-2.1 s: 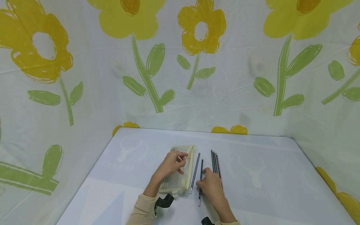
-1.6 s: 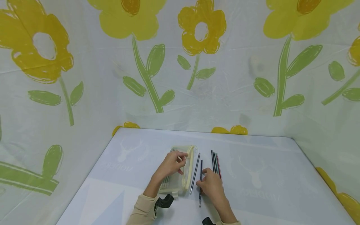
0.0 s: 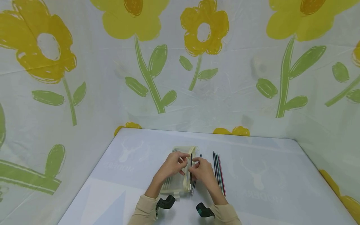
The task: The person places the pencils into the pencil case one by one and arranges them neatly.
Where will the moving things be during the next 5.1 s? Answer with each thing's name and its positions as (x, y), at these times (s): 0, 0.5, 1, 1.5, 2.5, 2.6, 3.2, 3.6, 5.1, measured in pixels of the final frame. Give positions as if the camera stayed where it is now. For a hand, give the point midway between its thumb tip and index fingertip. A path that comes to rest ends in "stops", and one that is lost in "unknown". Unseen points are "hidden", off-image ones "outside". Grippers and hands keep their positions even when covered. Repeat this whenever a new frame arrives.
right hand: (190, 165) (188, 162) (190, 164) (194, 169) (195, 172) (195, 172) (196, 172) (197, 172) (191, 168)

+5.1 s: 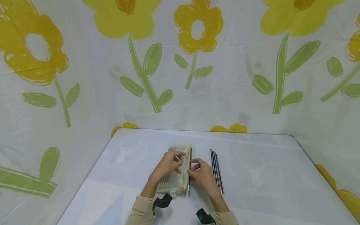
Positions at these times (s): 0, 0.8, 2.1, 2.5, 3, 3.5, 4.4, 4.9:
right hand: (188, 167) (185, 163) (199, 165) (207, 167) (219, 168) (224, 169) (225, 170) (220, 169)

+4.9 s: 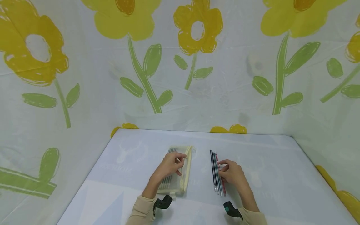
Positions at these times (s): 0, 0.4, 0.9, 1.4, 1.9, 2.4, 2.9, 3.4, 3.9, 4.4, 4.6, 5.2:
red pencil: (221, 175) (208, 175) (196, 174) (191, 171) (187, 171) hidden hidden hidden hidden hidden hidden hidden
right hand: (219, 169) (206, 169) (193, 169) (189, 165) (187, 164) (189, 165) (206, 166) (221, 169) (221, 171) (222, 172) (223, 171) (215, 170)

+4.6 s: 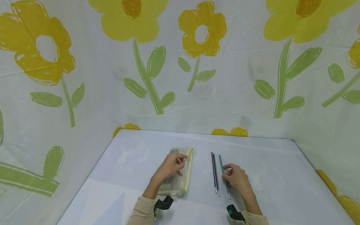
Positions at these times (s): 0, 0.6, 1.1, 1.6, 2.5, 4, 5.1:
teal pencil: (224, 177) (218, 176) (201, 176) (193, 174) hidden hidden hidden
right hand: (224, 173) (216, 172) (198, 170) (191, 164) (188, 165) (222, 172) (220, 174)

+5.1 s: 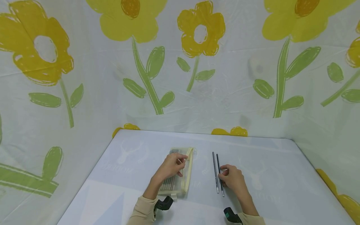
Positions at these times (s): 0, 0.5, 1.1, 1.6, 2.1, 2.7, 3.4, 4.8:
black pencil: (220, 175) (220, 175) (217, 176) (210, 176) (195, 174) (188, 172) hidden hidden
right hand: (220, 174) (220, 174) (217, 173) (210, 172) (194, 170) (189, 166) (186, 168) (214, 170)

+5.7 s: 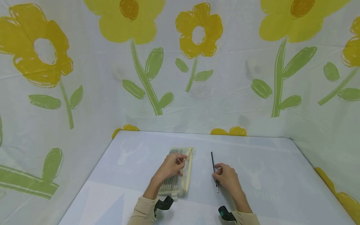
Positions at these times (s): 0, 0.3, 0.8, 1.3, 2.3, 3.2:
dark striped pencil: (215, 173) (215, 173) (214, 173) (212, 173) (199, 174) (188, 172)
right hand: (214, 172) (214, 172) (213, 172) (211, 172) (197, 172) (188, 166)

